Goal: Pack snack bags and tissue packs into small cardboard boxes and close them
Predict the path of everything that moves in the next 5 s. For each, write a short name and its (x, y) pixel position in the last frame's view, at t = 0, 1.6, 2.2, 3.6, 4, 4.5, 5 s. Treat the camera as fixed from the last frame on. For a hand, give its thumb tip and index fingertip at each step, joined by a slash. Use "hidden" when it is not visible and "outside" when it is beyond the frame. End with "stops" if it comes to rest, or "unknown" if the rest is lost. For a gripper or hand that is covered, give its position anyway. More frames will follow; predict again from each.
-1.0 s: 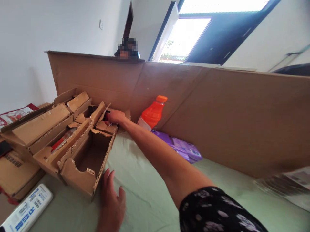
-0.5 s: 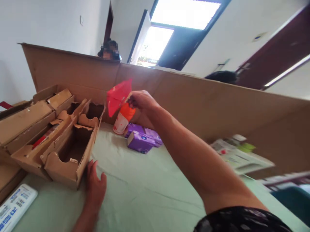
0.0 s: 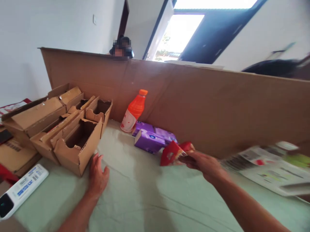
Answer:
small pink snack packet: hidden hidden (145, 115) (157, 131) stops
red snack pouch: hidden hidden hidden hidden (100, 83) (163, 120) (163, 122)
left hand: (104, 167)/(103, 156) (104, 172)/(99, 160) (103, 164)/(100, 153) (110, 179)/(110, 165) (107, 170)/(109, 163) (107, 167)/(110, 161) (60, 128)/(68, 121)
right hand: (182, 149)/(185, 157) (77, 108)/(79, 105) (150, 106)/(149, 108) (79, 111)/(80, 107) (110, 80)/(107, 82) (176, 116)/(170, 117) (136, 162)/(132, 165)

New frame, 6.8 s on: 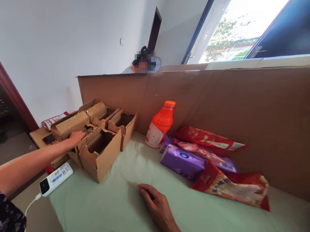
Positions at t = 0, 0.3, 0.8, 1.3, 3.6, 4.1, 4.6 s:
clear nut bag with white and red label: hidden (88, 130) (83, 126) (108, 126) (197, 175) stops
red and clear rice cracker bag: hidden hidden hidden hidden (78, 114) (60, 101) hidden
right hand: (142, 188)/(137, 187) (141, 189)/(137, 187) (141, 189)/(137, 188) (151, 190)/(147, 164) unknown

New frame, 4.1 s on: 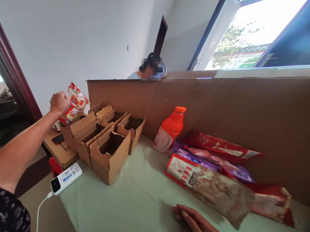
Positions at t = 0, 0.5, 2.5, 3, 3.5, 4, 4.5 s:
red and clear rice cracker bag: (73, 103) hidden (227, 151) stops
red walnut snack bag: hidden hidden hidden hidden (106, 91) (212, 170) outside

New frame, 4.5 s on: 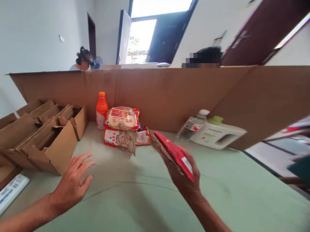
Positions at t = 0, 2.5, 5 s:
red walnut snack bag: (173, 157) (144, 148) hidden
small cardboard box: (54, 148) (124, 190) (118, 206)
left hand: (89, 173)/(97, 164) (95, 206)/(88, 187) (92, 174)/(98, 172)
right hand: (162, 159)/(169, 148) (139, 160)/(143, 149) unknown

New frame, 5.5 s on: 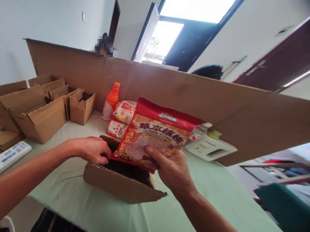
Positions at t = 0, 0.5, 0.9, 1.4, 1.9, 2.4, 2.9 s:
red walnut snack bag: (157, 137) (125, 149) (105, 159) (115, 162) (115, 162) (115, 162) hidden
small cardboard box: (122, 177) (119, 170) (119, 166) (119, 164) (122, 163) (123, 164) (120, 165)
left hand: (103, 160)/(104, 167) (98, 155)/(92, 160) (92, 157)/(88, 163) (89, 155)/(93, 147) (100, 165)/(102, 157) (98, 161)/(95, 149) (96, 156)/(95, 140)
right hand: (146, 145)/(142, 136) (133, 159)/(130, 155) (113, 165)/(115, 170) (125, 157)/(118, 154) (153, 182)/(148, 165) (149, 165)/(150, 145) (138, 166)/(132, 155)

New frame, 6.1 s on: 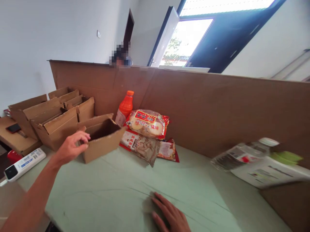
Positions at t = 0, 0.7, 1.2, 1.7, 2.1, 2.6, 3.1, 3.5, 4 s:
red and clear rice cracker bag: (147, 124) (147, 124) (145, 121) (147, 111) (75, 149) (132, 160) (139, 164) (148, 189) (127, 183)
small cardboard box: (101, 137) (111, 181) (120, 187) (128, 192) (128, 192) (128, 192) (133, 197) (149, 208) (147, 197)
left hand: (87, 142)/(86, 145) (88, 189)/(77, 159) unknown

